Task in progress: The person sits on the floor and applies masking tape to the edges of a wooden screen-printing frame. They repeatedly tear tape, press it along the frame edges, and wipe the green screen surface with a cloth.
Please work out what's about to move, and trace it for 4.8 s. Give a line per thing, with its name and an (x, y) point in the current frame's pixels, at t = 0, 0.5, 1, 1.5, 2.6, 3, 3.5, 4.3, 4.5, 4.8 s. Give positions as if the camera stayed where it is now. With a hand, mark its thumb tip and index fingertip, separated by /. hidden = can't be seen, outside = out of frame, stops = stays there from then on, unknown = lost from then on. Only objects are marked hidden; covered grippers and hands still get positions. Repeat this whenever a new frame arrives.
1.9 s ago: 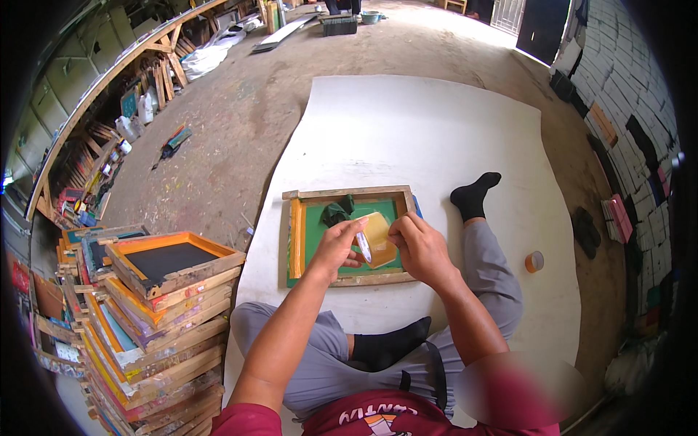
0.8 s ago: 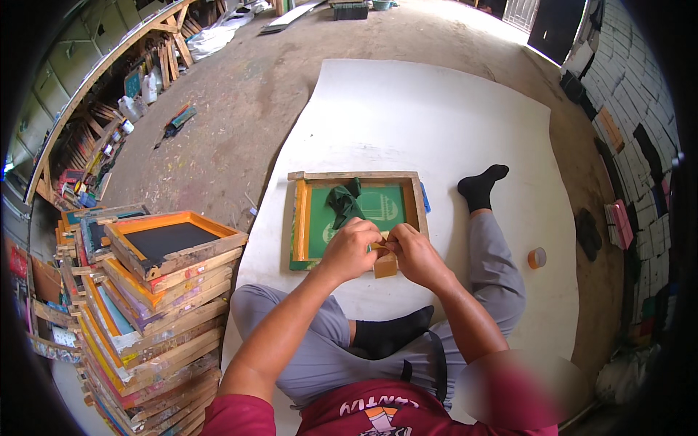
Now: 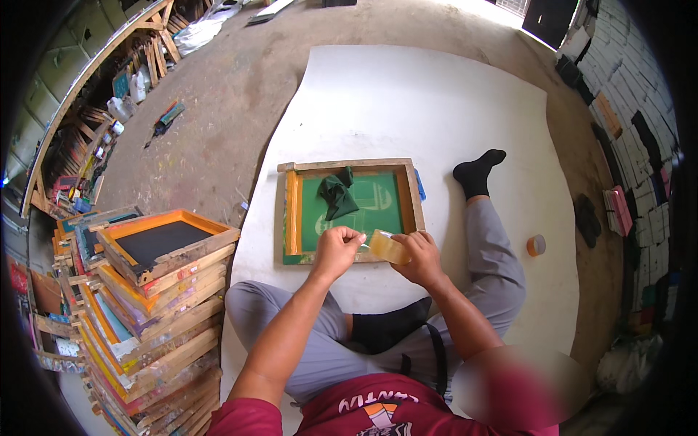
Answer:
yellowish clear tape roll: (389, 247) (412, 256) (411, 228) (421, 209) (439, 225) (445, 230) (437, 234) (436, 227) stops
left hand: (362, 235)/(359, 240) (371, 261)/(370, 266) (377, 271)/(373, 271) (385, 267)/(381, 265) (391, 256)/(387, 260) stops
right hand: (394, 258)/(395, 238) (420, 279)/(422, 260) (421, 277)/(417, 256) (430, 265)/(426, 246) (440, 263)/(442, 244) (443, 262)/(444, 244) (436, 256)/(436, 245) (424, 216)/(429, 207) (421, 192)/(428, 190) (431, 196)/(435, 192)

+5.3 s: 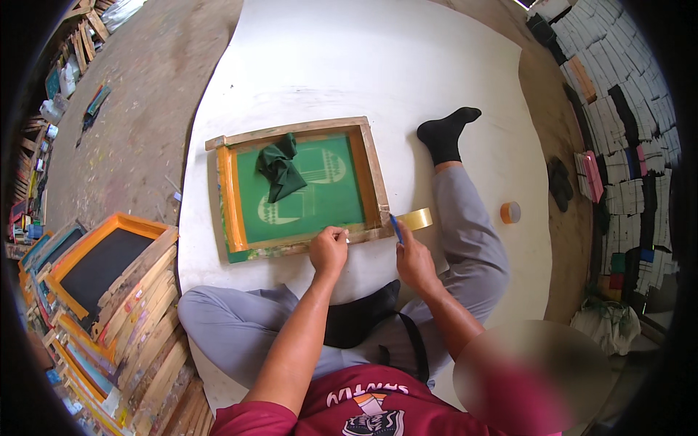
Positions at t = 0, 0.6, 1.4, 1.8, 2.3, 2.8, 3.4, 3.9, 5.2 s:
yellowish clear tape roll: (416, 220) (416, 220) (415, 226) (413, 169) (412, 154) stops
blue utility knife: (396, 229) (393, 228) (419, 217) (416, 172) (403, 173) stops
left hand: (346, 230)/(342, 234) (345, 230)/(341, 234) (343, 229)/(339, 233) (340, 231)/(335, 234) (359, 238)/(354, 238) (355, 225)/(350, 224) (334, 220)/(331, 221) (336, 225)/(329, 224) (340, 229)/(335, 225)
right hand: (400, 246)/(402, 221) (400, 251)/(397, 229) (417, 227)/(426, 221) (411, 183)/(420, 176) (389, 208)/(387, 185) (380, 223)/(376, 214) (379, 213)/(381, 212) (378, 219)/(381, 214) (380, 227)/(377, 223)

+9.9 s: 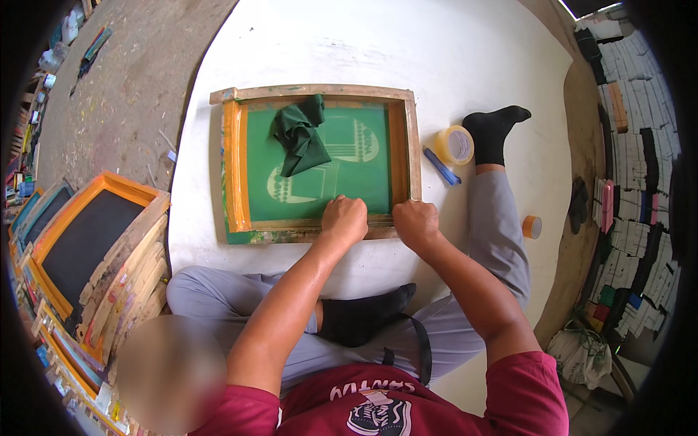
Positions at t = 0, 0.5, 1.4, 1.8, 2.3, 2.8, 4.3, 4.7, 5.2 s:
left hand: (355, 221)/(356, 223) (356, 219)/(358, 220) (359, 213)/(360, 213) (375, 231)/(370, 220) (366, 230)/(364, 227) (360, 231)/(359, 224) (365, 240)/(352, 223) (349, 222)/(353, 216) (345, 220)/(349, 224)
right hand: (407, 219)/(404, 223) (403, 220)/(402, 223) (406, 215)/(406, 216) (392, 232)/(393, 220) (393, 234)/(397, 225) (399, 229)/(395, 218) (395, 233)/(396, 218) (411, 218)/(402, 219) (406, 218)/(401, 216)

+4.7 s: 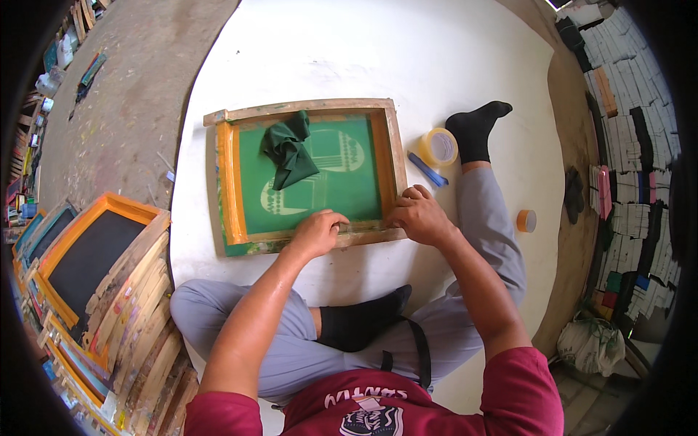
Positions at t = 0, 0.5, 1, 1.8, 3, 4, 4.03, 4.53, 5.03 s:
strip of clear tape: (366, 229) (367, 229) (371, 229) (365, 230) (355, 232) (360, 230) (361, 229) (368, 224) (345, 228)
left hand: (342, 230)/(345, 224) (338, 228)/(342, 232) (341, 227)/(341, 229) (344, 230)/(353, 225) (349, 249)/(347, 233) (345, 243)/(342, 235) (346, 244)/(342, 235) (351, 240)/(345, 229) (318, 249)/(307, 238)
right hand: (401, 222)/(393, 223) (396, 222)/(391, 221) (405, 224)/(395, 221) (380, 233)/(376, 227) (362, 251)/(360, 230) (376, 237)/(378, 228) (376, 238)/(378, 229) (388, 241)/(390, 225) (360, 216)/(359, 198)

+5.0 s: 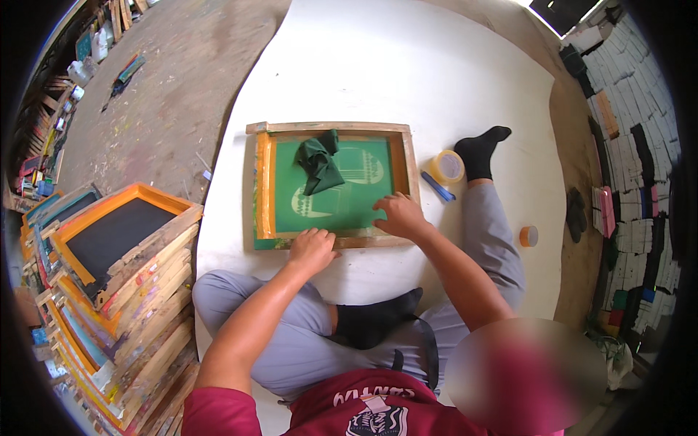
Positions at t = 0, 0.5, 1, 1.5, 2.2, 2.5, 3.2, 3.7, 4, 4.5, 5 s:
dark green cloth: (318, 162) (329, 175) (330, 226) (304, 228) (288, 226) (372, 223) (387, 223) (379, 223) (356, 227) (380, 219) (375, 220)
left hand: (337, 254)/(328, 243) (264, 224)/(252, 215) (270, 237)/(260, 227) stops
right hand: (377, 225)/(377, 210) (343, 177)/(338, 170) (330, 255)/(332, 244) (303, 257)/(303, 243) (276, 267)/(286, 245) (360, 244)/(378, 239) (394, 240)/(395, 236) (390, 224)/(392, 224) (355, 236)/(352, 236) (396, 232)/(399, 235) (390, 235)/(408, 238)

